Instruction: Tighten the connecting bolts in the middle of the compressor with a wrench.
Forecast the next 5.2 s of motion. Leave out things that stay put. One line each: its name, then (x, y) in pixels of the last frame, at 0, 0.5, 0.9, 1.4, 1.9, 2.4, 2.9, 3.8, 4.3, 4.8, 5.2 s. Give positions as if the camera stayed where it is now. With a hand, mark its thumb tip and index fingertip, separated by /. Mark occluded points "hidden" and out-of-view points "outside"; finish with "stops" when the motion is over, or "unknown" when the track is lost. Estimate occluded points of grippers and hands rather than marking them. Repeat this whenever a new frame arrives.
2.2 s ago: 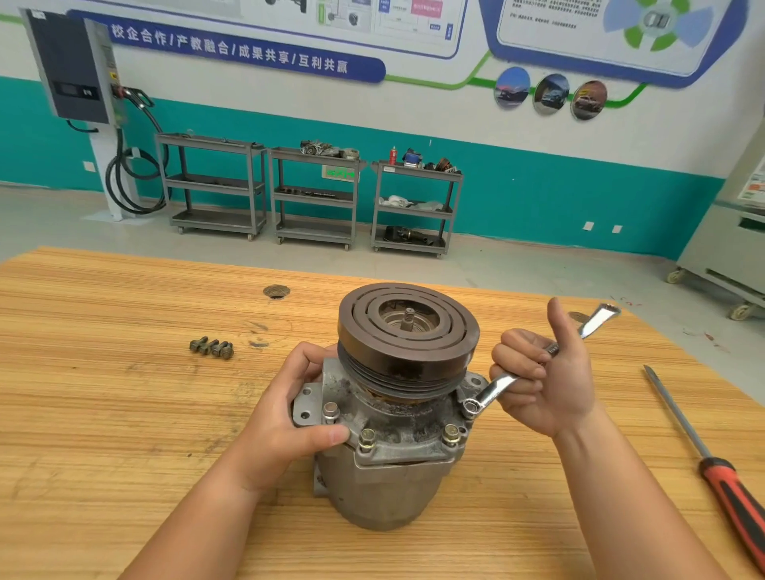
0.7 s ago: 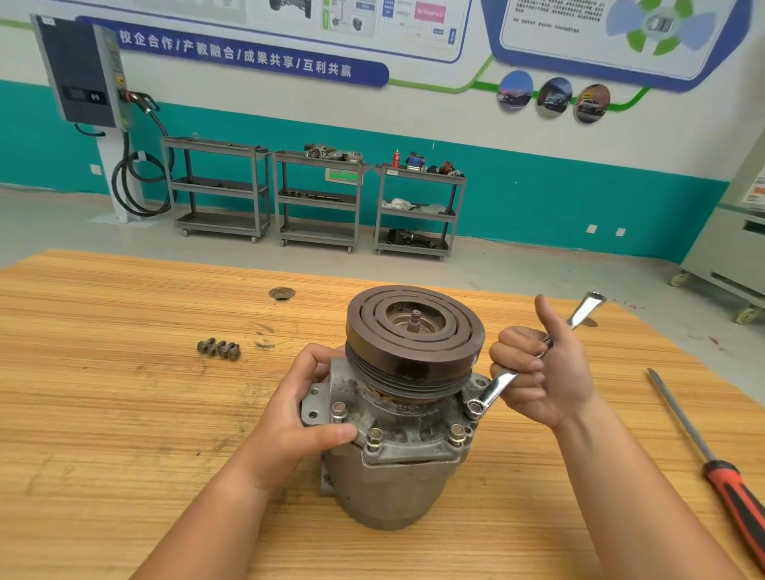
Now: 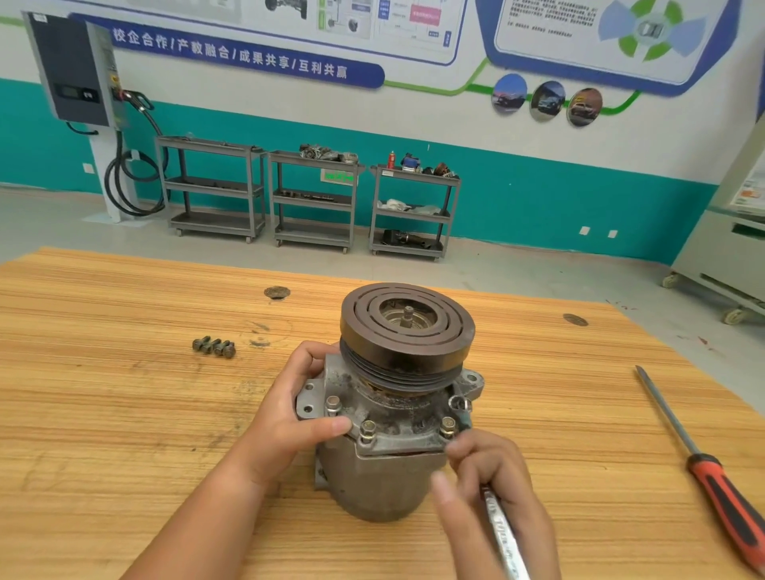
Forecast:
silver offset ring wrench: (494, 508) (546, 345) (531, 351) (546, 516) (629, 425) (541, 358) (586, 464) (548, 357) (587, 428) (458, 512) (638, 441)
right hand: (435, 498)/(451, 515) (556, 287)/(548, 354) (531, 290)/(532, 352) (492, 462)/(512, 495) (693, 366)/(620, 425) (542, 296)/(535, 358) (619, 392)/(562, 455) (562, 302)/(540, 360) (621, 357)/(572, 422) (385, 470)/(446, 485) (702, 376)/(621, 424)

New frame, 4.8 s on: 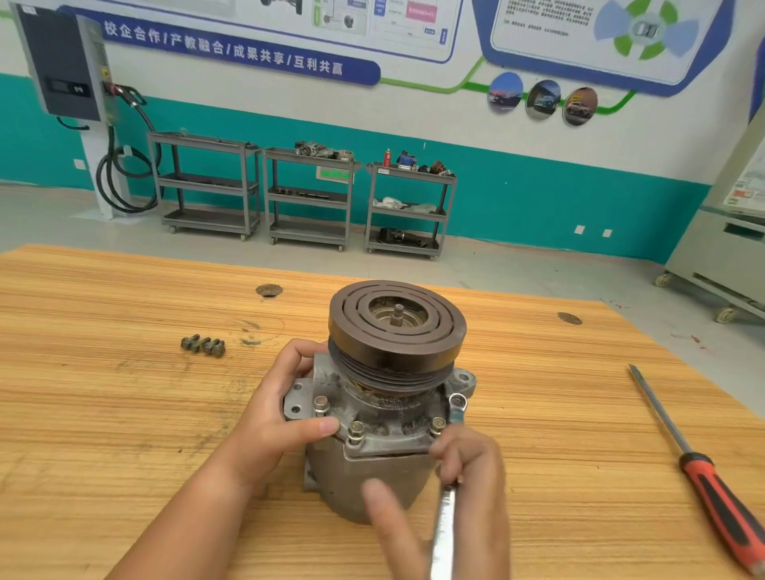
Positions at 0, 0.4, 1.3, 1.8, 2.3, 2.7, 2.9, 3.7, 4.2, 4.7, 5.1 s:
silver offset ring wrench: (446, 514) (629, 441) (580, 428) (599, 479) (533, 353) (579, 417) (540, 505) (541, 353) (545, 374) (553, 488) (573, 501)
right hand: (372, 472)/(434, 487) (695, 375)/(612, 424) (616, 359)/(566, 422) (602, 410)/(540, 442) (532, 290)/(523, 351) (602, 344)/(560, 412) (507, 446)/(492, 481) (550, 295)/(535, 357) (533, 312)/(525, 368) (526, 402)/(516, 474) (552, 428)/(529, 476)

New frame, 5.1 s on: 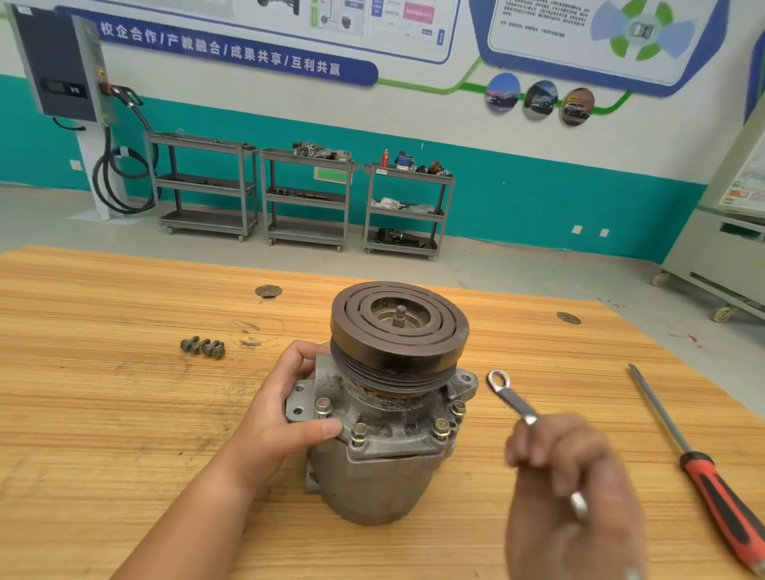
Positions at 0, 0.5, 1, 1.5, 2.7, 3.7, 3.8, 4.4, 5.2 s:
silver offset ring wrench: (578, 502) (530, 348) (527, 519) (569, 373) (596, 425) (572, 521) (618, 475) (561, 393) (560, 508)
right hand: (557, 430)/(534, 478) (511, 293)/(506, 348) (488, 476)/(497, 493) (608, 318)/(567, 379) (640, 357)/(570, 421) (531, 461)/(526, 485) (649, 416)/(595, 467) (571, 333)/(552, 394) (502, 458)/(516, 488)

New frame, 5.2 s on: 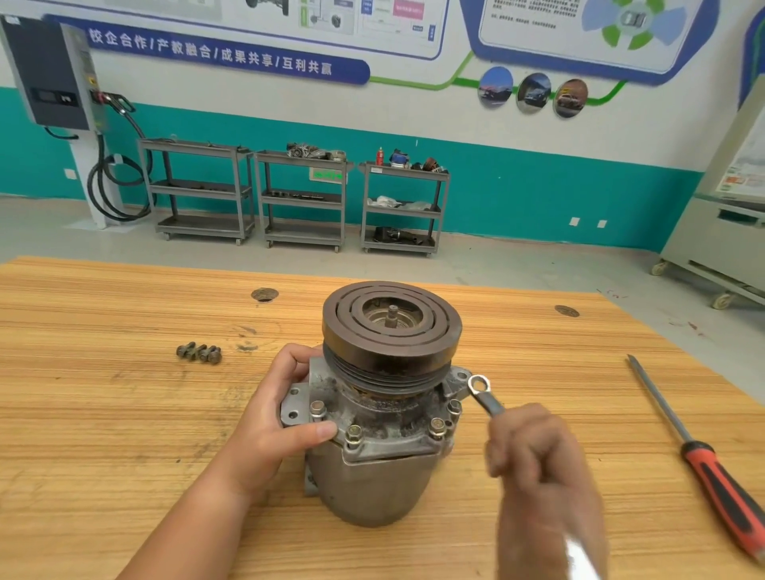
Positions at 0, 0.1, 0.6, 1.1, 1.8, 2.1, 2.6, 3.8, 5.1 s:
silver offset ring wrench: (555, 505) (621, 463) (535, 350) (538, 355) (545, 475) (575, 517) (527, 357) (560, 350) (550, 354)
left hand: (332, 427)/(330, 368) (333, 426)/(331, 367) (332, 424)/(327, 366) (333, 425)/(329, 360) (348, 443)/(329, 369) (345, 445)/(329, 370) (346, 447)/(326, 370) (401, 471)/(333, 383) (313, 361)/(329, 362)
right hand: (495, 456)/(511, 486) (649, 397)/(601, 454) (535, 294)/(526, 352) (528, 301)/(526, 359) (532, 393)/(498, 460) (482, 448)/(497, 507) (517, 295)/(514, 361) (570, 289)/(546, 356) (559, 302)/(535, 362)

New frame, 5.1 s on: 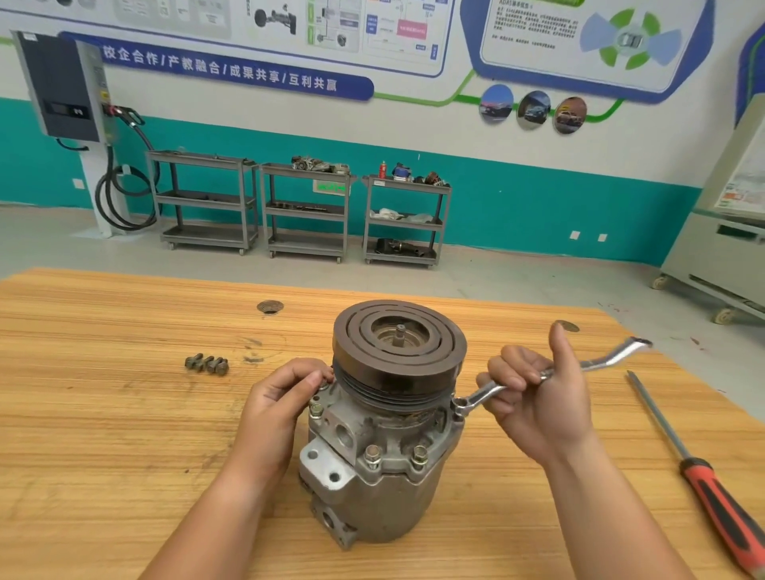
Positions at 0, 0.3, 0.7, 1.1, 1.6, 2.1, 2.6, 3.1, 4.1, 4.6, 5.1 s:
silver offset ring wrench: (549, 372) (509, 352) (566, 461) (619, 469) (513, 353) (511, 349) (570, 426) (576, 433) (520, 506) (542, 354) (518, 354)
right hand: (556, 321)/(534, 379) (500, 301)/(505, 354) (580, 394)/(539, 443) (650, 382)/(585, 459) (498, 309)/(513, 358) (478, 314)/(506, 355) (575, 362)/(548, 416) (581, 379)/(548, 434) (460, 449)/(475, 481) (554, 307)/(541, 365) (514, 307)/(513, 360)

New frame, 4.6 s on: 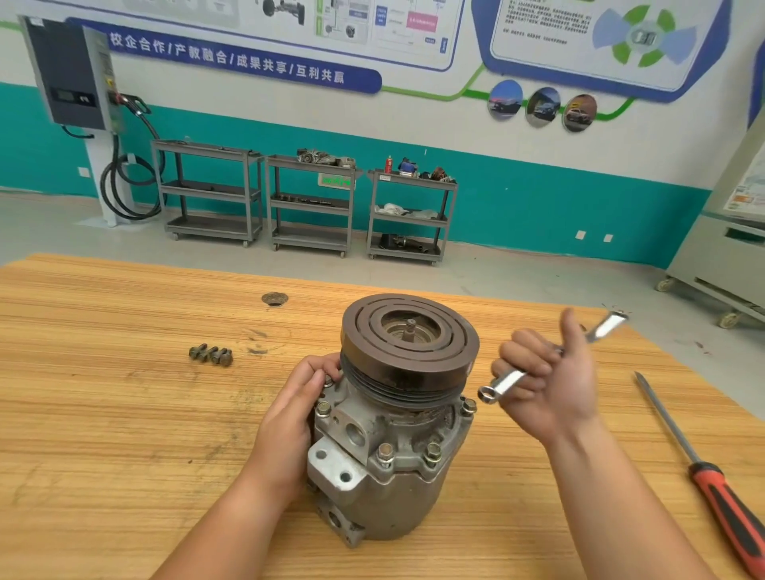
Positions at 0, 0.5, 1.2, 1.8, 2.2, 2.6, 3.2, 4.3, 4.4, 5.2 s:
silver offset ring wrench: (555, 353) (530, 353) (584, 467) (523, 345) (517, 333) (530, 360) (511, 493) (503, 341) (516, 349) (590, 426)
left hand: (324, 373)/(341, 381) (324, 375)/(343, 375) (330, 379)/(343, 378) (328, 382)/(342, 378) (328, 383)/(343, 377) (329, 381)/(343, 380) (329, 381)/(343, 384) (330, 382)/(340, 381) (328, 383)/(342, 380) (339, 377)/(343, 381)
right hand: (569, 305)/(555, 364) (527, 304)/(525, 359) (559, 394)/(548, 447) (532, 299)/(518, 351) (510, 284)/(509, 342) (518, 310)/(524, 362) (435, 480)/(480, 457) (488, 300)/(500, 348) (500, 304)/(511, 353) (605, 394)/(554, 412)

